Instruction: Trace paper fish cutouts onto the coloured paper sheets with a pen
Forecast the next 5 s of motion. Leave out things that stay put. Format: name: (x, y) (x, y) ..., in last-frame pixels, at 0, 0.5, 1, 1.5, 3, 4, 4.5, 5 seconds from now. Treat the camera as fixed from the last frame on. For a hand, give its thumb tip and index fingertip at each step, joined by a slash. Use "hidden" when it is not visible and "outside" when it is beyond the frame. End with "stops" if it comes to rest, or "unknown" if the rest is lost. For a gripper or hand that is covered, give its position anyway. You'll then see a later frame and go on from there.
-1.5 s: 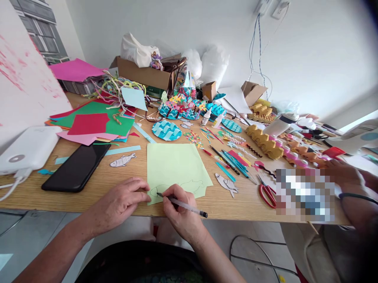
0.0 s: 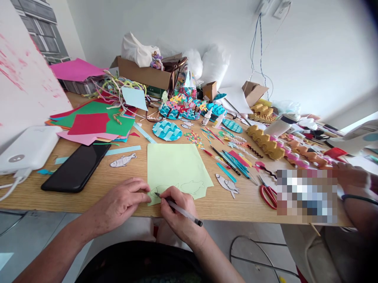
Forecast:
pen with translucent barrel and black tip: (178, 208) (178, 208) (178, 208) (178, 208) (203, 215) (225, 208) (212, 200) (209, 200)
left hand: (137, 196)/(152, 204) (137, 196)/(151, 204) (137, 196)/(151, 204) (138, 196)/(151, 204) (138, 196)/(153, 204) (162, 202)/(178, 208) (176, 208)/(187, 204) (177, 208)/(190, 200)
right hand: (165, 201)/(160, 202) (165, 201)/(160, 202) (165, 200)/(160, 201) (165, 200)/(160, 201) (182, 202)/(179, 204) (208, 196)/(204, 196) (198, 192)/(195, 193) (195, 191)/(192, 191)

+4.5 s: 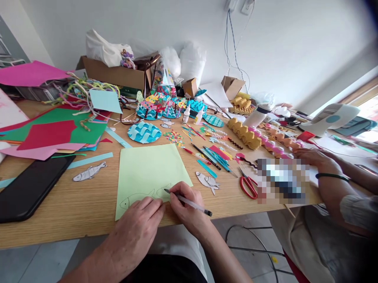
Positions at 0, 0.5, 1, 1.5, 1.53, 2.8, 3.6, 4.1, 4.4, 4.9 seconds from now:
right hand: (173, 195)/(170, 196) (171, 195)/(168, 195) (172, 195)/(169, 196) (174, 200)/(171, 202) (174, 200)/(171, 202) (173, 196)/(170, 198) (176, 198)/(172, 201) (172, 195)/(169, 196) (175, 199)/(172, 202) (176, 201)/(172, 204)

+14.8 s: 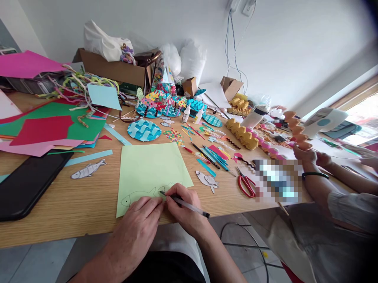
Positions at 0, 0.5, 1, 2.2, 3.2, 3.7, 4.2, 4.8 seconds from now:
pen with translucent barrel and black tip: (184, 204) (205, 204) (220, 230) (197, 201) (206, 197) (205, 198) (205, 198) (194, 204)
left hand: (152, 216)/(167, 206) (153, 215)/(166, 205) (139, 238)/(163, 228) (157, 212)/(171, 205) (183, 277)/outside unknown
right hand: (168, 198)/(164, 199) (186, 194)/(184, 195) (203, 207)/(198, 204) (182, 194)/(180, 194) (191, 190)/(190, 188) (190, 191)/(188, 190) (190, 191)/(188, 190) (179, 194)/(177, 195)

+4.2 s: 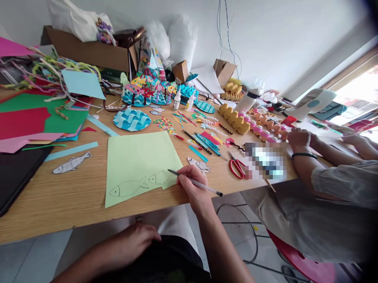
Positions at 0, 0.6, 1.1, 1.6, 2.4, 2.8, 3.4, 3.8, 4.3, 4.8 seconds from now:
pen with translucent barrel and black tip: (195, 182) (184, 189) (182, 189) stops
left hand: (155, 237)/(165, 244) (148, 196)/(162, 191) (147, 200)/(162, 191) (146, 200)/(163, 191) (149, 198)/(163, 193) (149, 198)/(165, 191) stops
right hand: (180, 177)/(178, 175) (169, 181)/(168, 182) stops

